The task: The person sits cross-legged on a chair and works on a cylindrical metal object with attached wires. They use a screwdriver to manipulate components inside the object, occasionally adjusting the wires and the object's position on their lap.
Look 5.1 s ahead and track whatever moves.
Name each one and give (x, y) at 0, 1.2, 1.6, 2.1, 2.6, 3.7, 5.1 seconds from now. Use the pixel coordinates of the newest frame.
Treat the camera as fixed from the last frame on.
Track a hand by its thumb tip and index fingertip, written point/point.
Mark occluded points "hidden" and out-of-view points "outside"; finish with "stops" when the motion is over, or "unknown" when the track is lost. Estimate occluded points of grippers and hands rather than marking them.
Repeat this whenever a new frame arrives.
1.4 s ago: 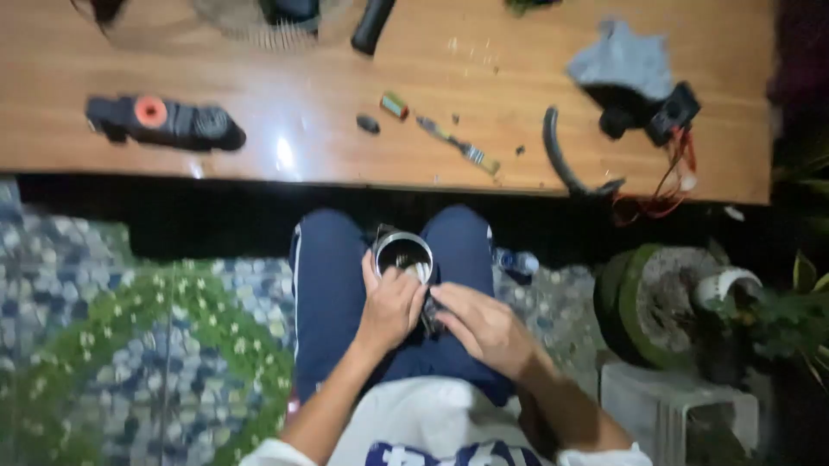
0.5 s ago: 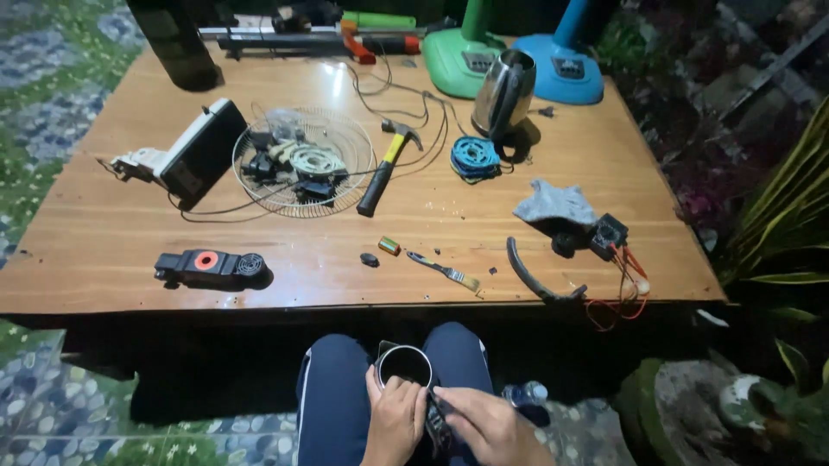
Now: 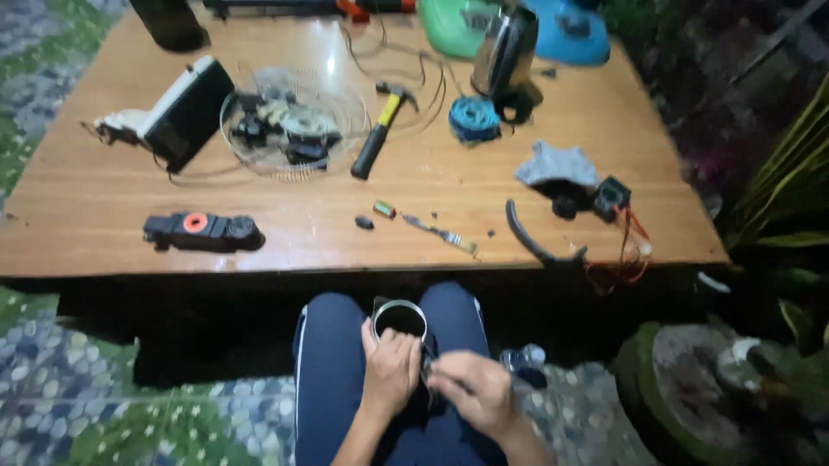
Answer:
small screwdriver with brass cap: hidden (467, 364) (450, 363) (459, 363) (482, 350) (456, 388) (451, 380)
right hand: (432, 381)/(434, 373) (455, 359)/(476, 356) (456, 364)/(447, 346) (445, 368)/(452, 343) (481, 348)/(474, 343) (436, 379)/(439, 374) (442, 375)/(441, 371)

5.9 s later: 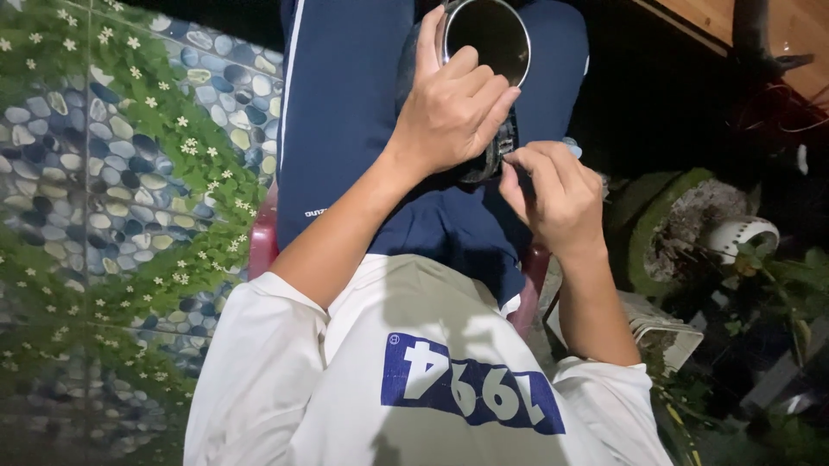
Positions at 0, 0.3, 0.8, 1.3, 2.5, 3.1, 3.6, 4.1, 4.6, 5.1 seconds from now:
small screwdriver with brass cap: (521, 176) (522, 165) (536, 185) (540, 185) (528, 175) (512, 158) (526, 166) (538, 175) (537, 177) (540, 185)
left hand: (514, 85)/(489, 99) (516, 85)/(489, 101) (515, 88)/(490, 100) (514, 87)/(489, 101) (517, 91)/(485, 105) (524, 89)/(489, 103) (522, 104)/(493, 101) (527, 96)/(489, 104) (525, 93)/(490, 101) (527, 103)/(485, 103)

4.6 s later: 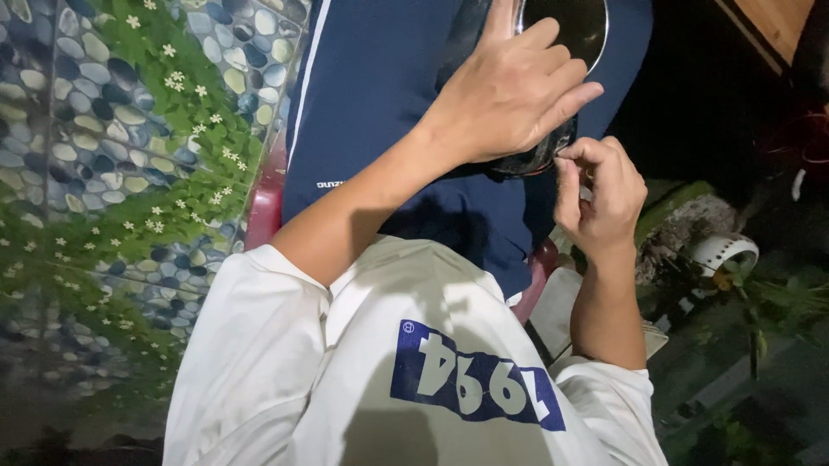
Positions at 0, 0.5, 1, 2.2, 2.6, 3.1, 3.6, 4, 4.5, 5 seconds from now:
small screwdriver with brass cap: (583, 179) (583, 187) (594, 190) (579, 214) (575, 215) (508, 250) (496, 247) (499, 260) (496, 261) (496, 252)
black kettle switch with red wires: (561, 145) (560, 154) (582, 163) (560, 209) (555, 201) (514, 222) (478, 240) (472, 232) (469, 218) (464, 214)
left hand: (600, 87)/(554, 88) (602, 99)/(549, 90) (594, 83)/(573, 70) (591, 92)/(571, 100) (598, 199)/(564, 182) (490, 244)/(479, 232) (478, 234)/(446, 247) (472, 209)/(439, 242) (457, 181)/(431, 227) (447, 170)/(438, 225)
right hand: (570, 155)/(568, 159) (569, 165)/(568, 168) (581, 178)/(582, 173) (551, 215)/(557, 202) (563, 214)/(546, 199) (471, 250)/(478, 240) (461, 251)/(470, 245) (477, 235)/(479, 227) (472, 229)/(474, 224) (475, 220)/(470, 223)

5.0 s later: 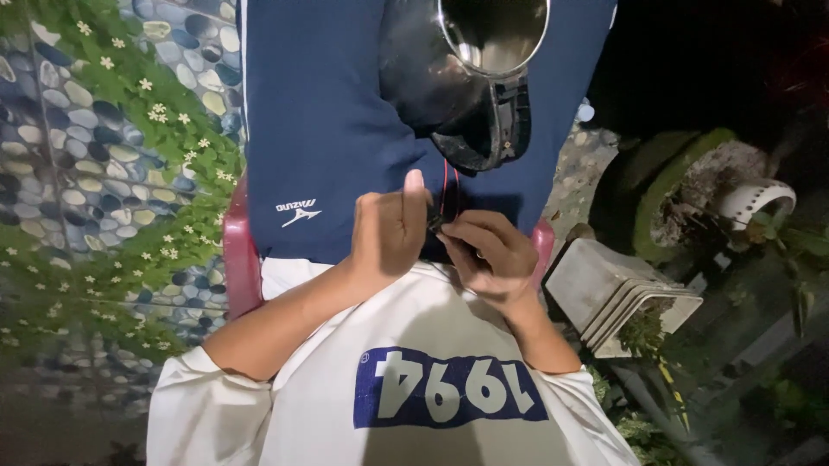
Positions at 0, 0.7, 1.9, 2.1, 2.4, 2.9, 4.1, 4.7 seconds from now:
small screwdriver with brass cap: (474, 255) (460, 256) hidden hidden hidden hidden (539, 207) (534, 152)
left hand: (411, 178)/(416, 232) (413, 174)/(402, 242) (428, 180)/(406, 236) (429, 180)/(407, 235) (425, 179)/(410, 235) (424, 172)/(407, 207) (412, 163)/(406, 226) (421, 165)/(406, 225)
right hand: (449, 224)/(443, 230) (446, 228)/(443, 230) (446, 228)/(445, 229) (445, 224)/(445, 226) (450, 240)/(447, 223) (455, 221)/(452, 229) (521, 192)/(516, 191) (529, 145)/(529, 146)

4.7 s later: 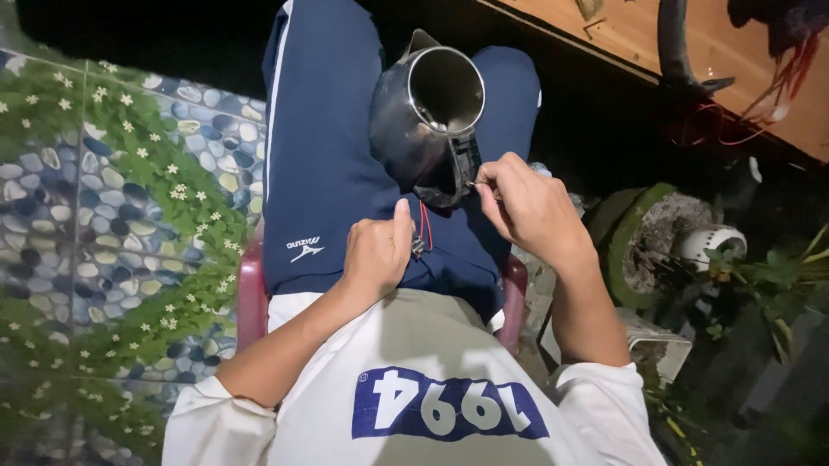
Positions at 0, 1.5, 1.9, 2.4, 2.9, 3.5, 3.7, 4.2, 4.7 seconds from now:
small screwdriver with brass cap: (487, 189) (491, 192) (624, 61) (641, 40) (611, 110) (472, 261) (479, 252) (485, 246) (496, 228)
black kettle switch with red wires: (417, 245) (412, 247) (413, 249) (414, 246) (412, 242) (439, 240) (446, 239) (463, 226) (462, 198)
left hand: (404, 206)/(394, 259) (399, 210)/(389, 260) (395, 213)/(382, 255) (397, 212)/(385, 255) (395, 208)/(382, 252) (432, 208)/(412, 255) (440, 217)/(414, 259) (422, 211)/(420, 224) (478, 149)/(451, 121)
right hand: (483, 184)/(483, 185) (462, 184)/(462, 183) (602, 38)/(600, 41) (620, 16)/(614, 17) (585, 86)/(583, 85) (438, 255)/(451, 241) (447, 244)/(454, 228) (461, 231)/(464, 225) (466, 209)/(474, 200)

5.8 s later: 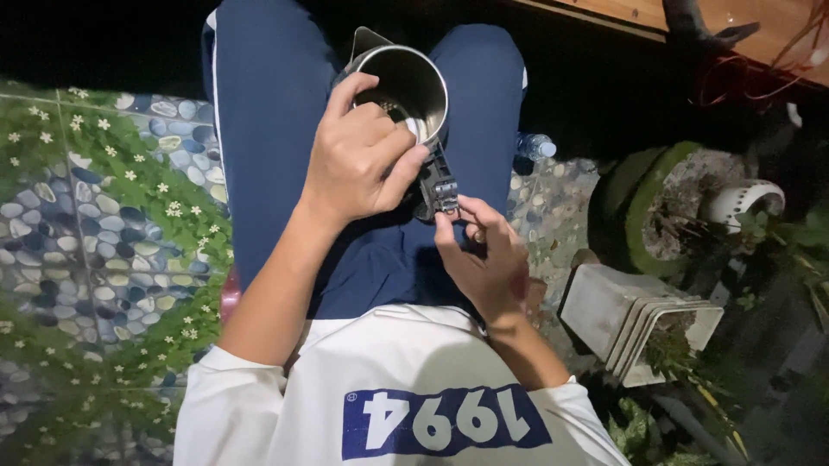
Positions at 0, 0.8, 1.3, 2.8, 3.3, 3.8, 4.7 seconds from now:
black kettle switch with red wires: (444, 197) (437, 194) (436, 193) (433, 196) (433, 196) (434, 193) (435, 211)
left hand: (422, 141)/(402, 152) (409, 132)/(397, 157) (452, 153)/(408, 152) (428, 161)/(412, 154) (428, 171)/(416, 151) (432, 153)/(418, 146) (421, 119)/(382, 164)
right hand: (442, 221)/(460, 200) (442, 222)/(451, 202) (449, 204)/(450, 192) (436, 208)/(449, 206) (435, 213)/(446, 207) (445, 209)/(449, 205) (443, 225)/(451, 217)

